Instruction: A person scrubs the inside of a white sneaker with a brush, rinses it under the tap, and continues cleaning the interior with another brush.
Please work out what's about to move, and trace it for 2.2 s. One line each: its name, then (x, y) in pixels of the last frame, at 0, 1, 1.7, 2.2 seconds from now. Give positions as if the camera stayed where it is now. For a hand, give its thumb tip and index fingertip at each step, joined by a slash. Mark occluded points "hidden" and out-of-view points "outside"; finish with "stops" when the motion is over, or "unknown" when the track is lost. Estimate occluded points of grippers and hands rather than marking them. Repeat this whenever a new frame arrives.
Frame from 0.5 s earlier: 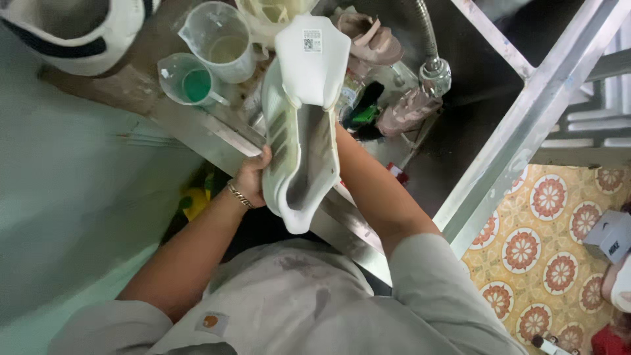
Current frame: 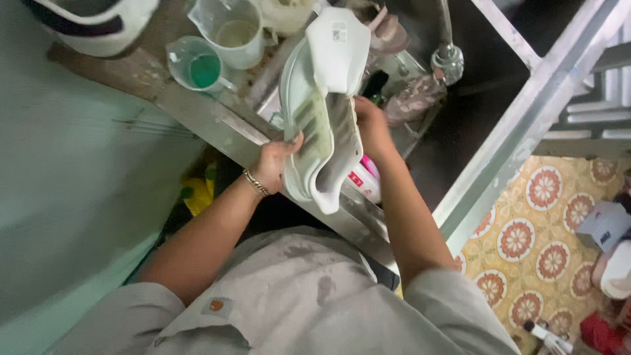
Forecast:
white sneaker: (321, 113) (380, 146) (373, 148) (380, 156)
left hand: (297, 135)/(309, 138) (381, 157)/(375, 148) (377, 154)/(371, 144) (384, 167)/(381, 155)
right hand: (326, 120)/(326, 107) (356, 200)/(354, 196) (385, 185)/(386, 177) (385, 194)/(382, 189)

